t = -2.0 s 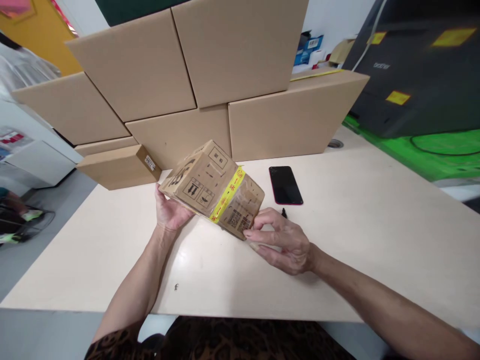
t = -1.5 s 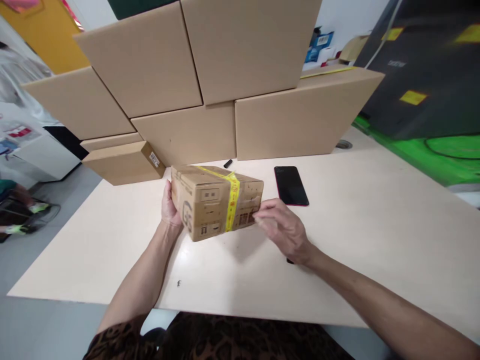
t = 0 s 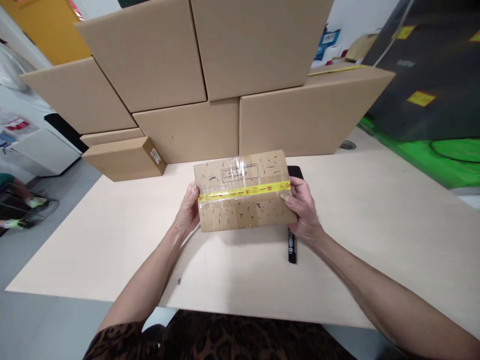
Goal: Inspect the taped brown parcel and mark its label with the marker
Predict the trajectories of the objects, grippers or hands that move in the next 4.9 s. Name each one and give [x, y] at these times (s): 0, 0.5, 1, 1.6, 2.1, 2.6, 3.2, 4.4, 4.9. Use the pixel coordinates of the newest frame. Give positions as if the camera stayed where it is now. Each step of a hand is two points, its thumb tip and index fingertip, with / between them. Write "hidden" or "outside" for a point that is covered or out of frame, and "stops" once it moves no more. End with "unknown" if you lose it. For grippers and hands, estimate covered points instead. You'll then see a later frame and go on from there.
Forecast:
brown parcel with yellow tape: [244, 191] [234, 175] [241, 181] [236, 184] [254, 181] [254, 188] [252, 177] [235, 180] [232, 176]
left hand: [197, 186]/[203, 185] [202, 190]/[185, 168] [231, 226]/[199, 181] [236, 224]/[256, 228] [247, 235]/[239, 202] [201, 199]/[214, 175] [205, 217]/[204, 180] [220, 208]/[211, 175] [218, 204]/[202, 172]
right hand: [283, 196]/[284, 181] [283, 190]/[280, 177] [281, 194]/[270, 178] [273, 193]/[262, 189] [271, 198]/[271, 182] [284, 182]/[272, 186] [288, 187]/[260, 200] [269, 197]/[261, 198] [299, 228]/[273, 223]

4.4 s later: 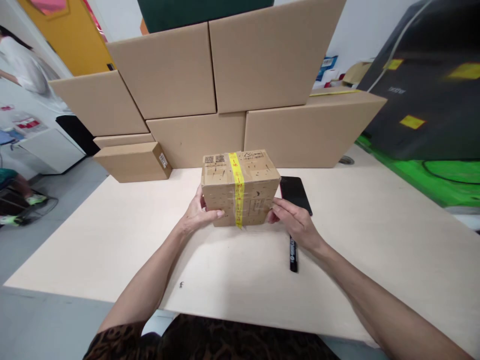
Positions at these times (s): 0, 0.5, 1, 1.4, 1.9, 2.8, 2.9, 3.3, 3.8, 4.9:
brown parcel with yellow tape: [239, 187] [236, 182] [240, 178] [241, 180] [244, 180] [244, 181] [243, 182] [247, 180] [244, 180] [237, 177]
black marker: [293, 251] [293, 251] [327, 227] [349, 224] [292, 218] [287, 251] stops
black smartphone with red edges: [295, 194] [295, 194] [295, 194] [295, 194] [295, 194] [295, 194] [295, 194] [293, 197] [285, 192] [230, 215]
left hand: [225, 212]/[216, 181] [222, 209]/[207, 178] stops
right hand: [272, 205]/[263, 206] [299, 238]/[274, 232] [299, 225]/[303, 229] [290, 210]/[291, 206] [242, 202]/[247, 211] [292, 234]/[275, 237] [288, 220]/[279, 212] [279, 199]/[303, 180] [278, 187]/[291, 187] [255, 219]/[261, 187]

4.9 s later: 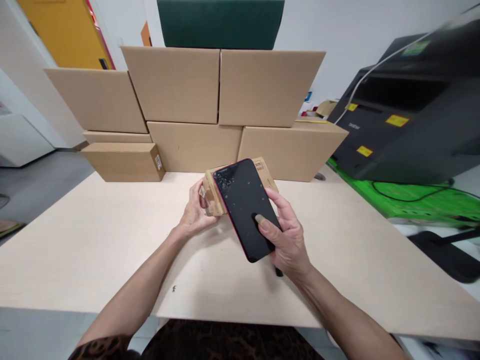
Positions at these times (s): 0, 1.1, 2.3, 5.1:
brown parcel with yellow tape: [233, 183] [239, 185] [240, 186] [235, 197]
black smartphone with red edges: [248, 209] [293, 200] stops
left hand: [219, 214]/[205, 179] [217, 215]/[205, 179] [218, 216]/[205, 179] [198, 201]/[195, 173]
right hand: [257, 219]/[259, 192] [295, 194]/[303, 203] [314, 217]/[315, 211] [266, 215]/[258, 190]

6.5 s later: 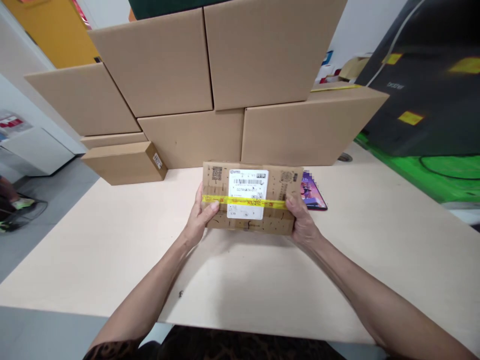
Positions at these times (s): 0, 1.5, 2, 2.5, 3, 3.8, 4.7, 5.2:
brown parcel with yellow tape: [251, 198] [247, 184] [227, 197] [235, 195] [260, 198] [251, 197] [256, 200] [244, 189]
left hand: [216, 200]/[214, 181] [183, 183]/[210, 186] [177, 185]/[198, 180] [193, 198]/[203, 181] [212, 220]/[227, 193] [205, 191]/[205, 185] [190, 189]/[194, 181] [188, 184]/[192, 174]
right hand: [285, 194]/[278, 177] [282, 209]/[284, 182] [273, 202]/[269, 180] [281, 188]/[269, 189] [289, 184]/[283, 177] [297, 178]/[294, 176] [309, 180]/[291, 176] [301, 180]/[278, 182]

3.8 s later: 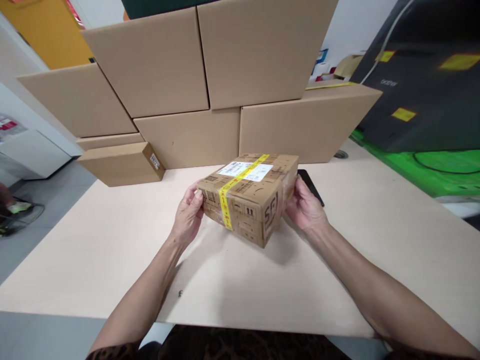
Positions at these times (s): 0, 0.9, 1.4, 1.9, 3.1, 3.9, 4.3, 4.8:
brown parcel with yellow tape: [249, 196] [253, 199] [241, 188] [244, 208] [218, 193] [247, 177] [269, 166] [250, 172]
left hand: [203, 191]/[203, 185] [188, 189]/[192, 180] [185, 184]/[190, 173] [196, 185]/[201, 192] [182, 188]/[185, 185] [200, 202]/[207, 180] [226, 214]/[227, 187] [227, 218]/[198, 176]
right hand: [294, 176]/[291, 174] [306, 178]/[288, 174] [298, 178]/[275, 180] [292, 197]/[276, 178] [258, 239]/[266, 181] [253, 225]/[275, 178] [268, 208]/[265, 185] [275, 199]/[271, 189]

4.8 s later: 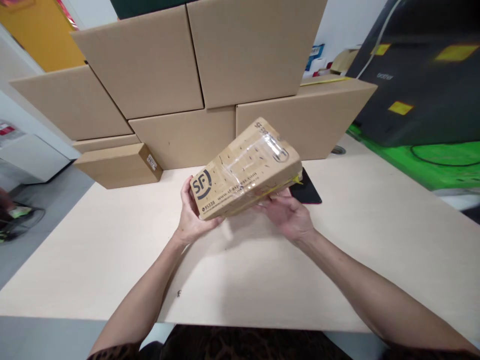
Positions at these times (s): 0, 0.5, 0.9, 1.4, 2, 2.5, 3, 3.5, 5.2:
brown parcel with yellow tape: [246, 171] [249, 184] [245, 183] [245, 171] [237, 181] [227, 192] [221, 177] [225, 187] [244, 209]
left hand: [224, 217]/[194, 176] [216, 217]/[208, 194] [209, 211]/[208, 193] [191, 189]/[189, 173] [197, 201]/[198, 177] [177, 193]/[175, 170] [176, 198]/[178, 168] [189, 196]/[183, 171] [199, 194]/[200, 182]
right hand: [272, 197]/[268, 187] [296, 173]/[272, 174] [287, 177]/[269, 177] [278, 191]/[268, 174] [275, 198]/[264, 177] [273, 202]/[264, 173] [259, 215]/[265, 173] [275, 189]/[269, 177] [271, 190]/[264, 190]

